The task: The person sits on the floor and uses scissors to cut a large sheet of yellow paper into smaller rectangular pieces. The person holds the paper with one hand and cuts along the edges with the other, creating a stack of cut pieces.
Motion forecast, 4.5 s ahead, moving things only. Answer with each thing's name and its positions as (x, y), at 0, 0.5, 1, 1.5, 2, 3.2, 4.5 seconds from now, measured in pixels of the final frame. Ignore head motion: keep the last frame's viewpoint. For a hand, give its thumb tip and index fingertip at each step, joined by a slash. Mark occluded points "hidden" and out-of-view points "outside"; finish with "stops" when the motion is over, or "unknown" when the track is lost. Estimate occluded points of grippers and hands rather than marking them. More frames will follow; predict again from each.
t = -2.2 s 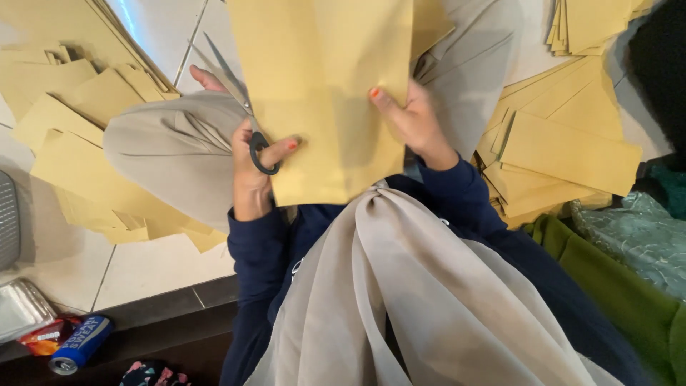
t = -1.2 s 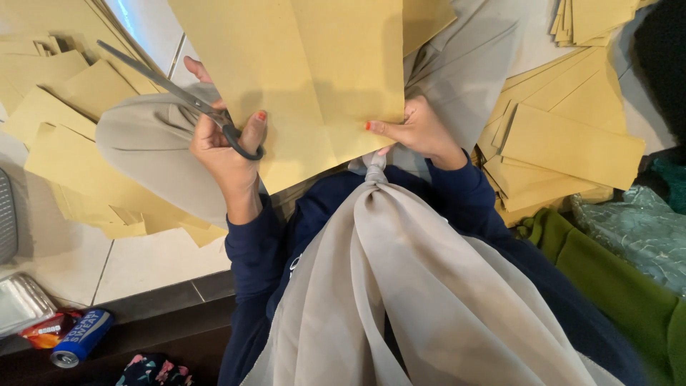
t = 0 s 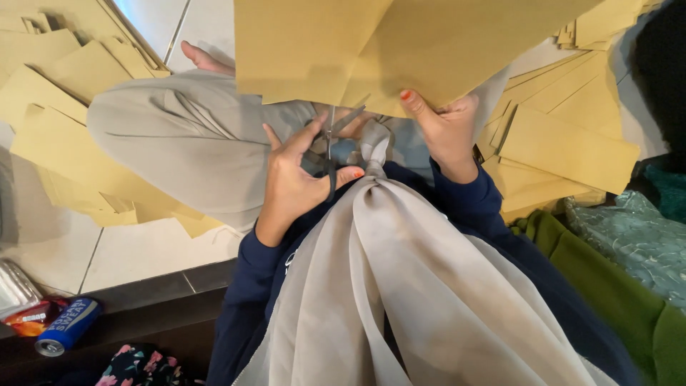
black-handled scissors: (330, 137) (327, 132) (328, 131) (330, 130) (329, 130) (328, 141) (402, 135)
yellow paper sheet: (375, 51) (364, 59) (365, 57) (367, 58) (367, 59) (368, 64) (457, 104)
left hand: (361, 175)/(324, 114) (366, 174)/(324, 115) (365, 165)/(325, 118) (356, 153)/(327, 122) (348, 149)/(326, 126) (348, 148)/(322, 124) (430, 151)/(405, 121)
right hand: (403, 91)/(419, 119) (394, 100)/(399, 89) (393, 96)/(397, 89) (395, 97)/(399, 90) (395, 98)/(399, 91) (387, 120)/(390, 103) (430, 138)/(431, 137)

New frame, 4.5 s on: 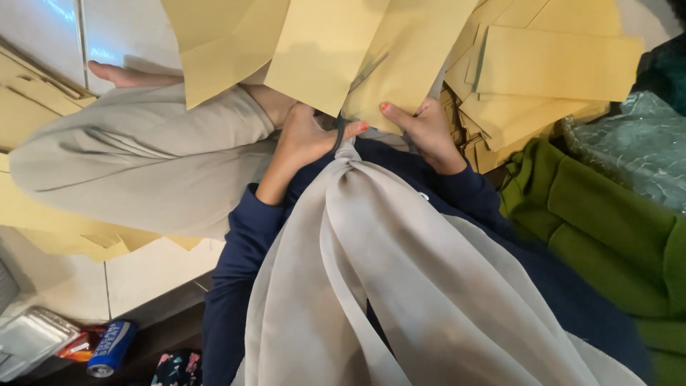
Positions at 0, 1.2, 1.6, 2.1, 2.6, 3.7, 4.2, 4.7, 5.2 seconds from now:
black-handled scissors: (342, 116) (334, 115) (334, 112) (339, 115) (336, 117) (342, 113) (341, 109) (349, 87) (347, 91)
left hand: (373, 129)/(345, 97) (353, 120)/(327, 130) (357, 120)/(327, 131) (362, 120)/(330, 77) (362, 116)/(329, 74) (372, 112)/(343, 73) (375, 109)/(347, 83) (375, 99)/(353, 63) (373, 92)/(352, 85)
right hand: (381, 106)/(384, 102) (375, 108)/(375, 100) (372, 110)/(374, 99) (371, 119)/(374, 103) (373, 118)/(375, 102) (372, 130)/(373, 109) (372, 130)/(373, 107) (374, 130)/(370, 109) (372, 129)/(371, 101)

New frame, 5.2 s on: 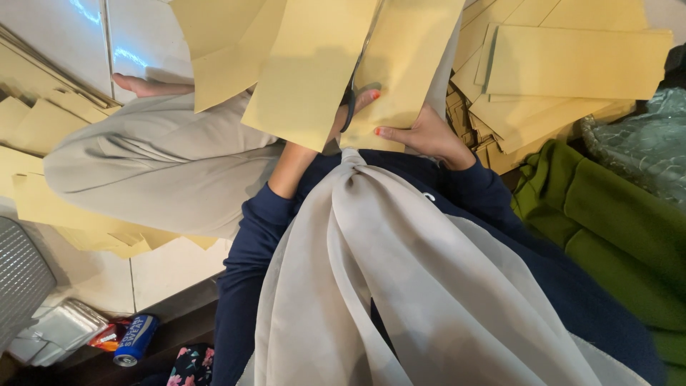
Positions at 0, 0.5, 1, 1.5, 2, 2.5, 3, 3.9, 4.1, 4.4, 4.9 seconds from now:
black-handled scissors: (350, 94) (347, 92) (350, 66) (350, 59) (348, 59) (348, 54) (348, 46) (349, 73) (350, 66) (353, 59) (353, 56)
yellow paper sheet: (405, 66) (402, 67) (400, 69) (400, 69) (398, 69) (397, 69) (395, 67) (386, 85) stops
left hand: (375, 95)/(356, 88) (371, 93)/(357, 70) (380, 83)/(353, 79) (380, 68)/(345, 82) (375, 65)/(362, 76) (383, 68)/(356, 66) (383, 52)/(354, 61) (383, 96)/(371, 59) (383, 78)/(367, 32) (386, 68)/(366, 21) (382, 61)/(368, 19)
right hand: (376, 131)/(375, 104) (375, 133)/(375, 106) (377, 134)/(374, 110) (377, 134)/(373, 109) (377, 134)/(374, 111) (376, 135)/(372, 110) (375, 144)/(385, 150) (386, 15)/outside (387, 10)/outside stops

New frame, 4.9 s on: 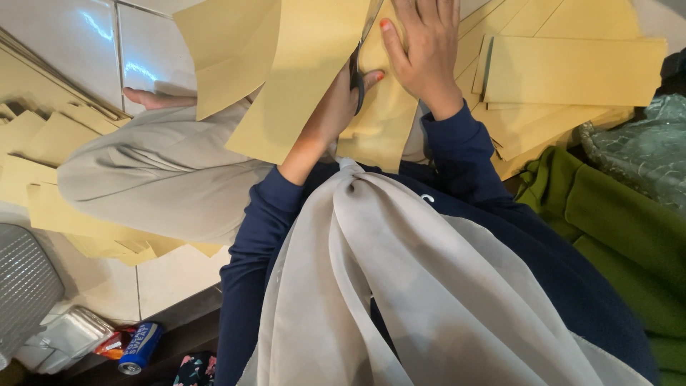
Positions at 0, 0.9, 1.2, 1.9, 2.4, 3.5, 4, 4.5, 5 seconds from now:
black-handled scissors: (356, 64) (352, 63) (355, 53) (355, 51) (355, 50) (364, 34) (363, 31) (364, 32) (366, 37)
left hand: (384, 68)/(371, 29) (379, 67)/(364, 32) (386, 56)/(364, 10) (381, 52)/(368, 28) (383, 51)/(368, 10) (397, 41)/(366, 10) (396, 38)/(365, 10) (396, 40)/(357, 31) (399, 46)/(357, 17)

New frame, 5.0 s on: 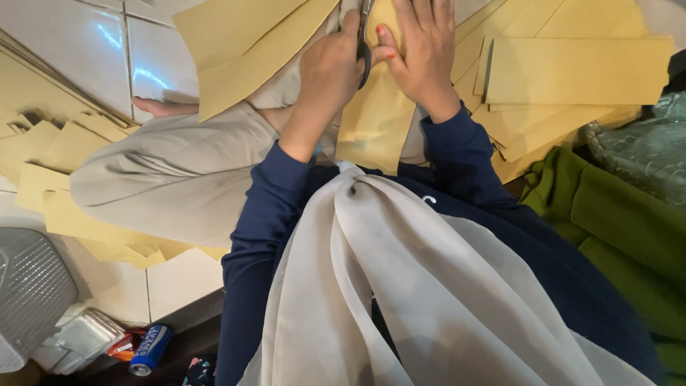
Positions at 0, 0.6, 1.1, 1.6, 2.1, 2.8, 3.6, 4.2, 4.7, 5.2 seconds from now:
black-handled scissors: (363, 43) (361, 34) (360, 33) (359, 31) (358, 32) (344, 91) (197, 12) (194, 2) outside outside
yellow paper sheet: (383, 94) (382, 90) (381, 90) (381, 90) (380, 91) (387, 68) (242, 30) (221, 11) outside (66, 50)
yellow paper strip: (268, 19) (268, 19) (268, 19) (268, 19) (268, 19) (268, 19) outside outside (202, 3) (72, 69)
left hand: (396, 51)/(355, 24) (391, 39)/(350, 29) (394, 40)/(354, 4) (388, 32)/(347, 24) (389, 32)/(347, 20) (358, 100)/(349, 85) (196, 26)/(199, 1) (198, 20)/outside (178, 19)/outside (17, 112)/outside
right hand: (382, 26)/outside (384, 25)/outside (382, 26)/outside (382, 26)/outside (381, 28)/outside outside outside outside outside outside

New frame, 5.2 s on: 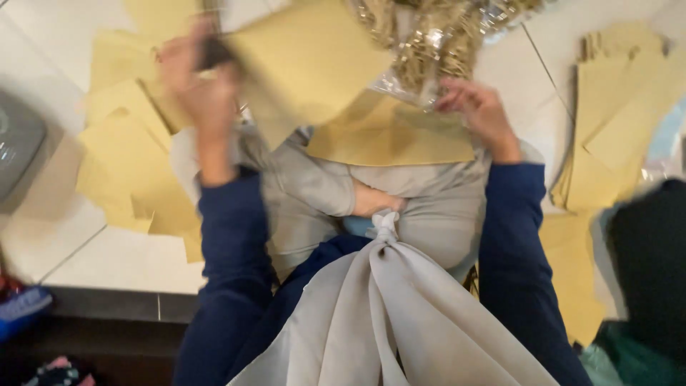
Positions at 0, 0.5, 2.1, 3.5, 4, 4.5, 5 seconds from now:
black-handled scissors: (218, 54) (92, 171) (352, 112) (332, 85) (335, 83) (331, 84) (313, 69)
yellow paper sheet: (305, 64) (134, 149) (145, 152) stops
yellow paper strip: (300, 77) (139, 153) hidden hidden hidden hidden hidden
creased yellow paper sheet: (391, 134) (381, 131) (422, 167) (400, 134) (403, 131) (398, 131) (377, 101)
left hand: (225, 64)/(206, 20) (116, 167)/(100, 169) (372, 122)/(356, 106) (357, 103)/(341, 90) (359, 101)/(342, 89) (356, 102)/(339, 91) (341, 87)/(321, 75)
right hand: (456, 96)/(441, 82) (398, 172)/(392, 146) (431, 125)/(438, 113) unknown

